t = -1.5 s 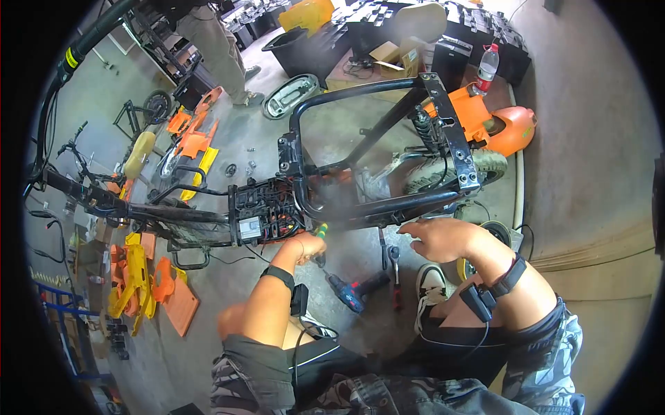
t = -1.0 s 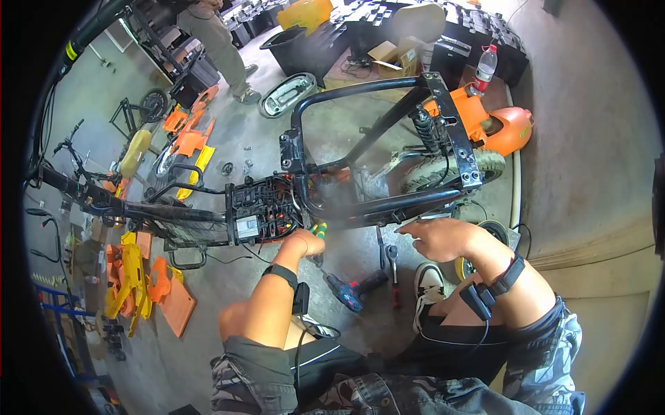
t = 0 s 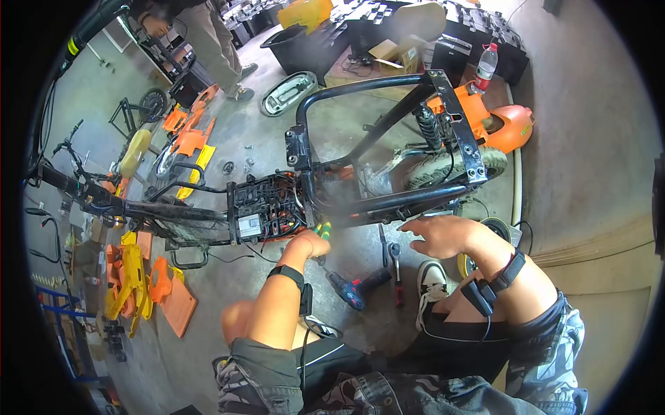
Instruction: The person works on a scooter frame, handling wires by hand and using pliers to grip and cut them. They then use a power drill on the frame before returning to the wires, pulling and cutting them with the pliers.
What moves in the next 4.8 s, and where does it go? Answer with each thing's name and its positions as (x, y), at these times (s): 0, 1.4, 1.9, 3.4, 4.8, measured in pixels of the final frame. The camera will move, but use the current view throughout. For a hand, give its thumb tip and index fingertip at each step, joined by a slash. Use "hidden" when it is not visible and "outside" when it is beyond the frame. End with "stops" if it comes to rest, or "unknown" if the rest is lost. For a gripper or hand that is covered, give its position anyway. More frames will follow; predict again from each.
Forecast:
left hand: (326, 250)/(315, 249) (313, 252)/(298, 233) (316, 245)/(305, 230) (321, 242)/(311, 232) (315, 232)/(311, 231)

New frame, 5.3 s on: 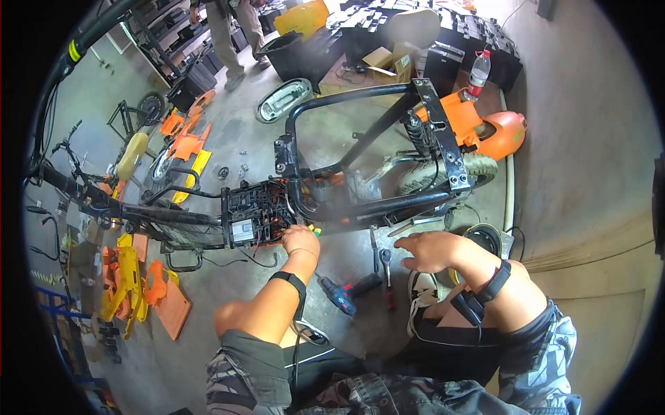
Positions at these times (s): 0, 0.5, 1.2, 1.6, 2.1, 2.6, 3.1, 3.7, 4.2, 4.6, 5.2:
green and yellow pliers: (314, 230) (316, 230) (321, 230) (319, 234) (313, 230) (318, 231) (321, 231) (319, 234) (320, 236) (319, 238) (330, 236)
left hand: (307, 235)/(296, 230) (323, 249)/(315, 247) (307, 216)/(323, 221) (311, 232)/(325, 236) (324, 223)/(346, 227) (331, 218)/(342, 227) (334, 221)/(345, 227) (332, 249)/(348, 249) (367, 244)/(370, 246) (350, 249)/(357, 251) (349, 252)/(353, 257)
right hand: (404, 262)/(400, 246) (370, 266)/(366, 250) (311, 248)/(328, 240) (322, 251)/(332, 251) (324, 245)/(327, 247) (326, 242)/(329, 242) (328, 246)/(333, 246) (329, 250)/(338, 245) (327, 254)/(339, 229) (314, 253)/(340, 248) (333, 255)/(349, 239)

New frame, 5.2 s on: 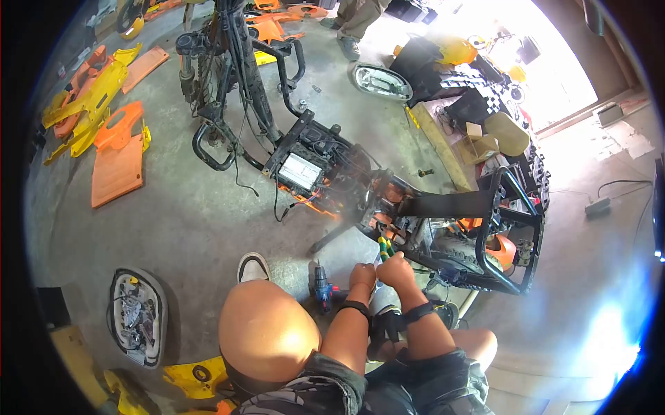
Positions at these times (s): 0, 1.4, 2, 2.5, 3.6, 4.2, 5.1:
left hand: (375, 265)/(368, 270) (339, 264)/(338, 268) (358, 269)/(355, 272) (365, 272)/(362, 274) (362, 270)/(360, 272) (359, 270)/(356, 272) (347, 273)/(343, 275)
right hand: (380, 265)/(398, 260) (377, 272)/(390, 263) (372, 273)/(394, 260) (381, 275)/(407, 253) (388, 276)/(406, 257) (376, 274)/(397, 265) (377, 273)/(392, 261)

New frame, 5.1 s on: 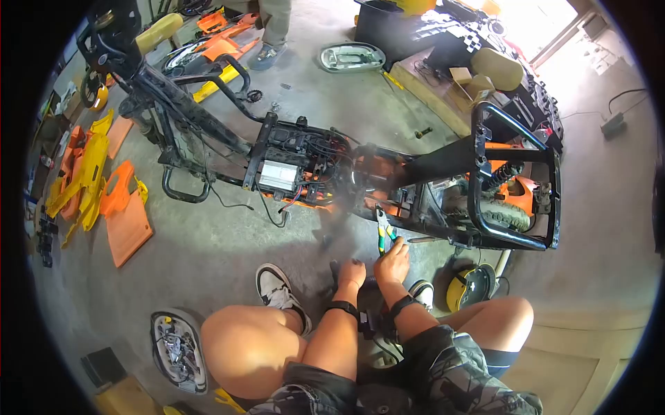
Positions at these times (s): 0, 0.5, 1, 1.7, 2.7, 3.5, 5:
green and yellow pliers: (386, 231) (384, 231) (382, 232) (379, 234) (370, 239) (400, 242) (388, 239)
left hand: (360, 261)/(357, 263) (353, 264)/(353, 266) (349, 266)/(347, 268) (371, 227)/(373, 221) (452, 281)/(460, 263) (449, 291)/(457, 272) (442, 297)/(451, 276)
right hand: (389, 254)/(402, 238) (388, 251)/(401, 236) (385, 246)/(399, 233) (383, 253)/(395, 237) (353, 255)/(355, 253) (398, 257)/(387, 244) (384, 267)/(400, 241)

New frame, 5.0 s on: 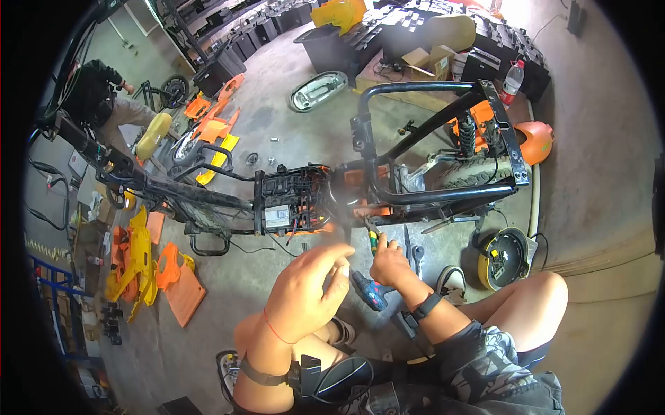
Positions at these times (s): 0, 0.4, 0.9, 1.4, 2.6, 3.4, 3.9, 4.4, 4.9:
green and yellow pliers: (373, 239) (364, 251) (365, 239) (368, 236) (367, 240) (369, 241) (364, 237) (365, 236) (354, 240)
left hand: (345, 272)/(348, 253) (348, 278)/(351, 257) (347, 280)/(349, 259) (350, 283)/(352, 258) (353, 298)/(355, 269) (360, 299)/(365, 268) (366, 302)/(369, 271) (332, 247)/(335, 228) (335, 248)/(336, 226)
right hand: (376, 264)/(387, 236) (360, 273)/(366, 257) (370, 257)/(359, 237) (368, 250)/(363, 239) (360, 264)/(360, 247) (375, 257)/(364, 236) (356, 254)/(367, 239) (352, 248)/(352, 242) (341, 248)/(344, 241)

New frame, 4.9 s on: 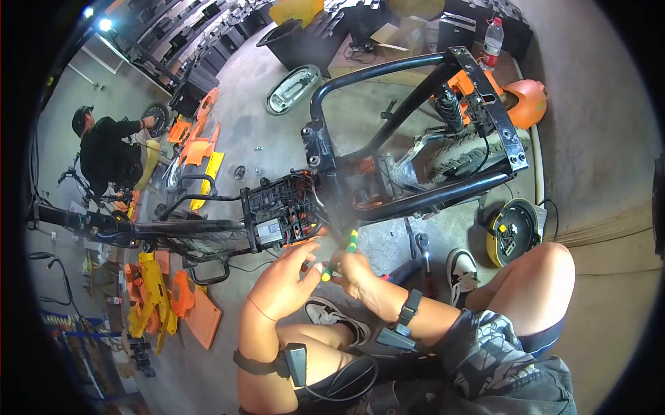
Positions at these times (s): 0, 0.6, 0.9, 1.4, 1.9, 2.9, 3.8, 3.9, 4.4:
green and yellow pliers: (346, 247) (349, 248) (356, 249) (353, 250) (343, 269) (369, 261) (352, 251) (354, 252) (338, 266)
left hand: (318, 269)/(315, 244) (330, 271)/(327, 243) (337, 276)/(334, 247) (334, 282)/(332, 252) (336, 282)/(336, 250) (344, 307)/(342, 276) (334, 312)/(333, 279) (330, 310)/(329, 276) (314, 301)/(311, 274)
right hand: (334, 258)/(336, 248) (352, 263)/(336, 255) (358, 265)/(347, 261) (358, 261)/(344, 250) (336, 289)/(328, 283) (370, 278)/(359, 266) (350, 261)/(341, 256) (349, 264)/(345, 261) (329, 284)/(325, 270)

